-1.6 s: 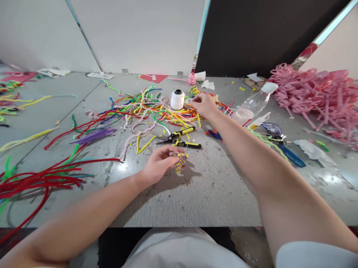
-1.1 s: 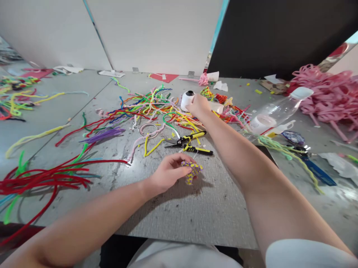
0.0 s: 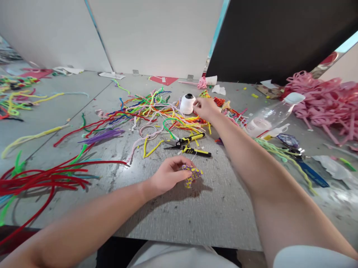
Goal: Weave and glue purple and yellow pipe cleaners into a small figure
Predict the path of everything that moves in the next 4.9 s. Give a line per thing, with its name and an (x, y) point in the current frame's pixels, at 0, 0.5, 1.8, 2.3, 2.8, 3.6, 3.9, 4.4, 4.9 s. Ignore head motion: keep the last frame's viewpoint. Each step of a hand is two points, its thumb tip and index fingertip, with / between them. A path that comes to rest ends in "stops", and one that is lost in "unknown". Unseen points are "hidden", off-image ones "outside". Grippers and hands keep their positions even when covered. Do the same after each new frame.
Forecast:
purple and yellow woven pipe cleaner figure: (192, 174) (192, 176) (192, 176) (193, 178) (193, 184) (187, 191) (191, 195) (193, 202) (193, 200)
black and yellow pliers: (186, 144) (186, 144) (186, 144) (186, 144) (186, 144) (186, 144) (186, 144) (186, 144) (193, 148)
length of white thread: hidden hidden (197, 97) (217, 66) (298, 27) (198, 229) (201, 240) (197, 229) (193, 229)
left hand: (195, 174)/(190, 170) (195, 175)/(191, 171) (196, 177)/(192, 172) (197, 176)/(193, 173) (194, 184)/(191, 179) (187, 188)/(186, 180) (190, 192)/(189, 182) (196, 203)/(194, 194) (196, 203)/(193, 192)
right hand: (193, 109)/(191, 107) (188, 105)/(187, 106) (200, 94)/(200, 96) (220, 40)/(226, 45) unknown

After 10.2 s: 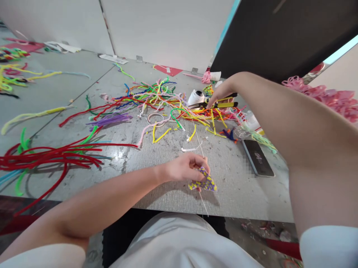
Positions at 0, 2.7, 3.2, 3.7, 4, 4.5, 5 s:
purple and yellow woven pipe cleaner figure: (204, 182) (204, 185) (204, 188) (204, 188) (203, 186) (205, 163) (207, 160)
black and yellow pliers: (215, 103) (219, 115) (219, 115) (225, 120) (222, 141) stops
length of white thread: (200, 147) (197, 149) (199, 149) (200, 150) (200, 153) (200, 187) (198, 186)
left hand: (208, 184)/(207, 179) (207, 191)/(207, 184) (205, 191)/(208, 187) (206, 192)/(208, 188) (205, 189)/(207, 185) (207, 167)/(200, 161) (208, 164)/(204, 160)
right hand: (205, 107)/(217, 103) (207, 122)/(216, 113) (208, 123)/(218, 117) (212, 126)/(220, 123) (216, 145)/(228, 141) (218, 142)/(215, 148) (206, 165)/(211, 163)

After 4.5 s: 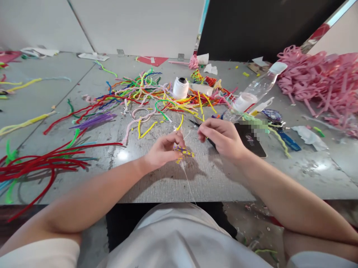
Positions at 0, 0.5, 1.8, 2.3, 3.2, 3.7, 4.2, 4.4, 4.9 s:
purple and yellow woven pipe cleaner figure: (185, 153) (188, 149) (189, 146) (187, 153) (175, 163) (178, 171) (150, 159) (131, 142) (143, 120)
black and yellow pliers: (206, 132) (206, 132) (206, 132) (206, 132) (206, 132) (206, 132) (206, 132) (206, 132) (213, 136)
length of white thread: (186, 177) (185, 177) (184, 177) (184, 177) (176, 181) (176, 186) (195, 134) (183, 135) (183, 135)
left hand: (186, 157)/(181, 152) (189, 154)/(185, 150) (189, 154)/(188, 146) (188, 164)/(184, 153) (174, 175)/(171, 163) (178, 184)/(178, 173) (155, 166)/(154, 161) (141, 148)/(140, 141) (149, 123)/(150, 120)
right hand: (199, 129)/(198, 136) (188, 155)/(192, 152) (191, 148)/(193, 147) (192, 152)/(190, 148) (181, 149)/(177, 138) (186, 138)/(185, 132) (234, 105)/(220, 104) (223, 112)/(219, 99) (215, 152)/(219, 125)

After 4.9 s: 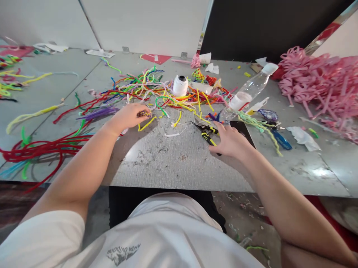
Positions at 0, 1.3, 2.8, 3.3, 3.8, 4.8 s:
black and yellow pliers: (208, 132) (153, 110) stops
length of white thread: (182, 128) (182, 128) (182, 128) (182, 128) (182, 128) (176, 136)
right hand: (209, 147)/(215, 122) (149, 119)/(158, 111) (149, 114)/(154, 113) (148, 118)/(157, 113) (154, 111)/(159, 111) (157, 121)/(149, 120)

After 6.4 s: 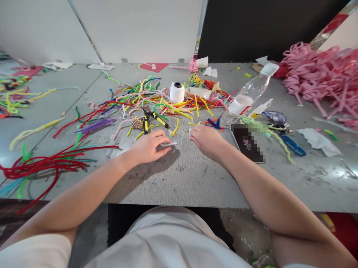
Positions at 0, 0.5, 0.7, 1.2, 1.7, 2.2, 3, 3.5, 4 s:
length of white thread: (183, 138) (217, 141) (206, 143) (193, 144) (196, 146) (188, 151) (180, 131) (173, 150) (175, 149)
left hand: (170, 149)/(170, 145) (194, 148)/(189, 150) (180, 136)/(179, 139) (183, 152)/(181, 144) (183, 143)/(177, 149) (178, 138)/(180, 139) (164, 130)/(164, 139) (158, 125)/(165, 131) (177, 146)/(181, 155)
right hand: (191, 138)/(192, 141) (190, 133)/(188, 138) (180, 146)/(178, 142) (182, 143)/(183, 148) (185, 135)/(184, 138) (180, 144)/(180, 149) (193, 125)/(195, 128) (196, 125)/(196, 134) (184, 143)/(178, 137)

